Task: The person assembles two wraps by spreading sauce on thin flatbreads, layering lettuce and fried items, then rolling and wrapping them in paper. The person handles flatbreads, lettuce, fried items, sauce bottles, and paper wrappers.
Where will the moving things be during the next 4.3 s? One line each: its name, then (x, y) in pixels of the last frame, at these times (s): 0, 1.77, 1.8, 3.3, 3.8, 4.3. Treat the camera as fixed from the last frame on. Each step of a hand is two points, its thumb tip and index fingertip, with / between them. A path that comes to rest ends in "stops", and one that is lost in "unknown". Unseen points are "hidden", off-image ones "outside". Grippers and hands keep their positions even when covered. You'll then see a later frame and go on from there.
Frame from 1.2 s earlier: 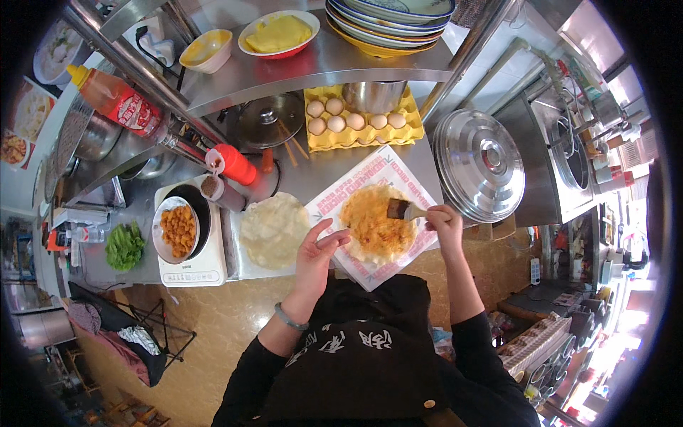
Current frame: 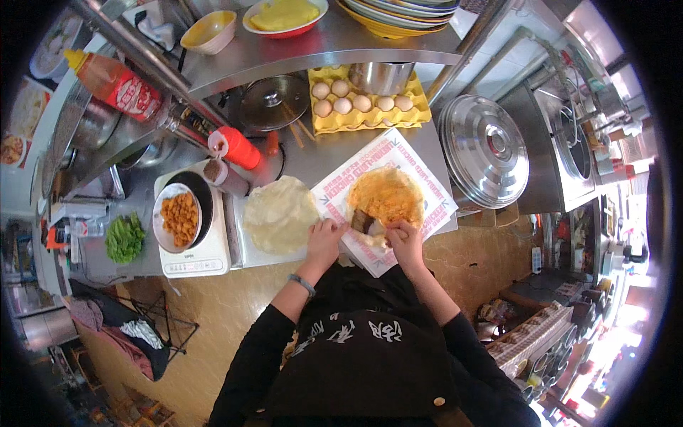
wooden sauce brush: (372, 226) (416, 213) (423, 216) (378, 190) (321, 201) (293, 213)
bunch of green lettuce: (125, 238) (125, 238) (125, 238) (125, 238) (125, 238) (140, 233)
left hand: (334, 238)/(347, 226) (344, 232)/(344, 228) (344, 232)/(344, 228) (302, 261)/(300, 252) (159, 275)/(159, 272) (120, 225)/(106, 229)
right hand: (396, 233)/(395, 230) (448, 210)/(445, 208) (450, 215)/(448, 213) (396, 210)/(390, 204) (333, 226)/(328, 221) (264, 249)/(259, 244)

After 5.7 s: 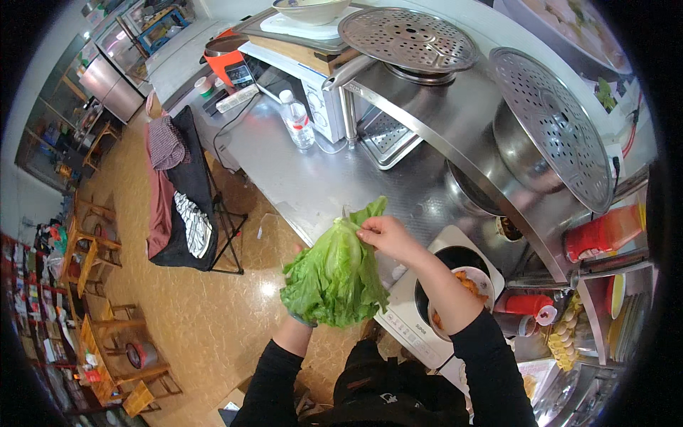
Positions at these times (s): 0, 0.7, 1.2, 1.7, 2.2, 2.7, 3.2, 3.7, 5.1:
bunch of green lettuce: (333, 274) (327, 236) (364, 208) (376, 210) stops
single lettuce leaf: hidden (434, 278) (458, 306) (473, 374) (507, 391) (508, 385) (519, 394) stops
left hand: (300, 250)/(335, 239) (315, 217)/(330, 207) (381, 186)/(376, 174) (478, 364)/(479, 360) (513, 387)/(518, 385) (499, 398)/(508, 393) (495, 384)/(498, 380) (428, 321)/(434, 302) (438, 316)/(447, 295)
right hand: (356, 235)/(358, 238) (441, 241)/(426, 233) (481, 274)/(471, 265) (513, 366)/(501, 359) (516, 404)/(513, 402) (511, 398)/(512, 398) (511, 389)/(511, 394) (464, 315)/(466, 304) (448, 314)/(452, 294)

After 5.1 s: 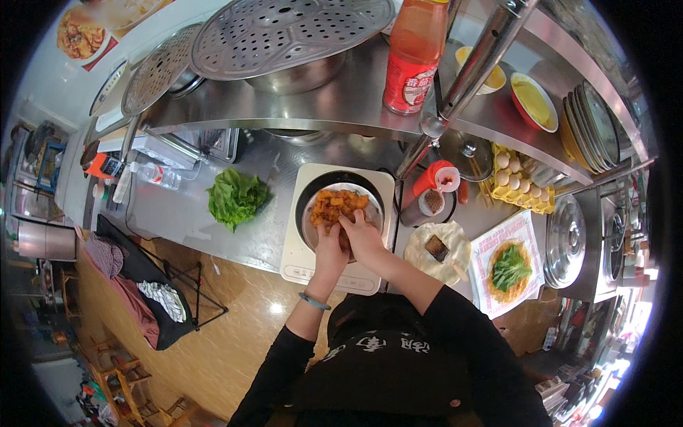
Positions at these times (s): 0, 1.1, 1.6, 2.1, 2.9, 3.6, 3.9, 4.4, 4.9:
handful of fried pieces: hidden (330, 222) (322, 216) (313, 210) (497, 268) (498, 269) (501, 270) stops
left hand: (346, 246)/(338, 224) (328, 231)/(316, 202) (318, 207)/(318, 191) (314, 210)/(313, 198) (493, 275)/(498, 259) (487, 277)/(494, 257) (490, 277)/(499, 259) (495, 276)/(500, 258) (494, 272)/(498, 256)
right hand: (352, 239)/(345, 220) (333, 225)/(336, 211) (313, 211)/(317, 206) (319, 214)/(317, 206) (501, 272)/(501, 262) (505, 277)/(509, 272) (504, 275)/(511, 261) (502, 279)/(505, 263) (513, 272)/(517, 259)

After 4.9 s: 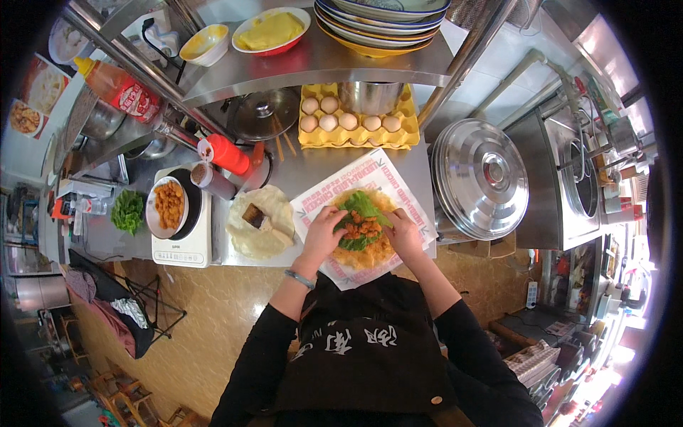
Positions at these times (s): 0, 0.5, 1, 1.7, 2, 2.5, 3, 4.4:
sauced thin flatbread: (363, 228) (363, 228) (363, 228) (363, 228) (363, 228) (363, 228) (365, 227) (362, 210)
single lettuce leaf: (361, 217) (359, 213) (359, 213) (359, 211) (363, 212) (368, 213) (365, 210) (361, 202)
handful of fried pieces: (363, 228) (366, 229) (361, 231) (363, 232) (367, 231) (360, 231) hidden (362, 210)
left hand: (346, 232)/(346, 214) (371, 236)/(372, 220) (359, 231)/(364, 217) (359, 233)/(367, 225) (359, 233)/(364, 224) (363, 232)/(363, 213) (367, 240)/(376, 223) (359, 236)/(365, 224)
right hand: (382, 230)/(383, 213) (391, 226)/(394, 218) (370, 233)/(371, 223) (378, 232)/(375, 219) (384, 230)/(387, 220) (378, 234)/(376, 227) (372, 270)/(374, 263) (375, 237)/(372, 224)

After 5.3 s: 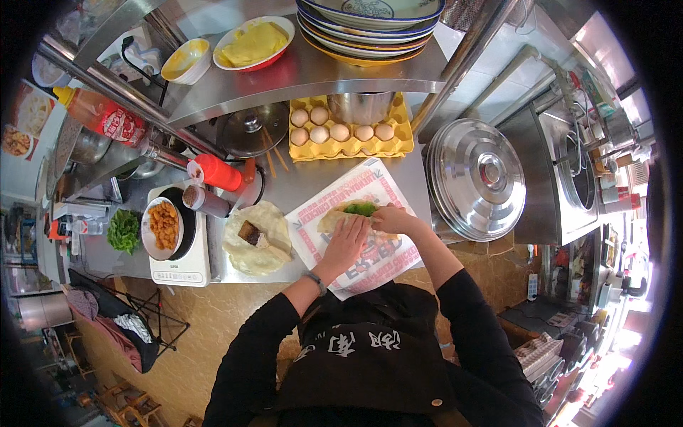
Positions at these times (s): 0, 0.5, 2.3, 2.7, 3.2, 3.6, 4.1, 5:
sauced thin flatbread: (359, 219) (362, 216) (369, 214) (371, 214) (373, 213) hidden hidden hidden
left hand: (366, 244)/(367, 221) (364, 235)/(366, 212) (364, 227)/(364, 206) (367, 226)/(365, 205) (369, 225)/(367, 206) (361, 216)/(363, 195) (365, 217)/(371, 201) (360, 224)/(367, 205)
right hand: (374, 230)/(376, 224) (373, 237)/(374, 214) (388, 187)/(391, 173) (381, 176)/(387, 173) (378, 177)/(379, 170) (377, 225)/(373, 221) (368, 222)/(372, 201) (375, 226)/(377, 207)

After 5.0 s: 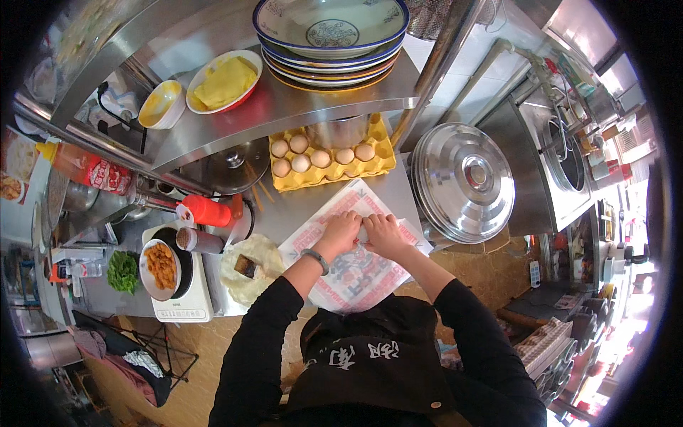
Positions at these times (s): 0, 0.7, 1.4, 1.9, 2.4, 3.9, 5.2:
printed paper wrapper: (357, 256) (357, 257) (360, 260) (366, 257) (352, 260) (359, 264) (349, 271)
left hand: (353, 245)/(357, 225) (350, 249)/(355, 231) (361, 262)/(363, 236) (373, 260)/(385, 245) (366, 240)/(369, 238) (355, 265)/(356, 253) (349, 279)/(351, 249)
right hand: (367, 244)/(366, 225) (369, 245)/(367, 235) (372, 261)/(370, 234) (417, 239)/(416, 235) (358, 261)/(361, 254) (363, 262)/(360, 255) (372, 273)/(366, 252)

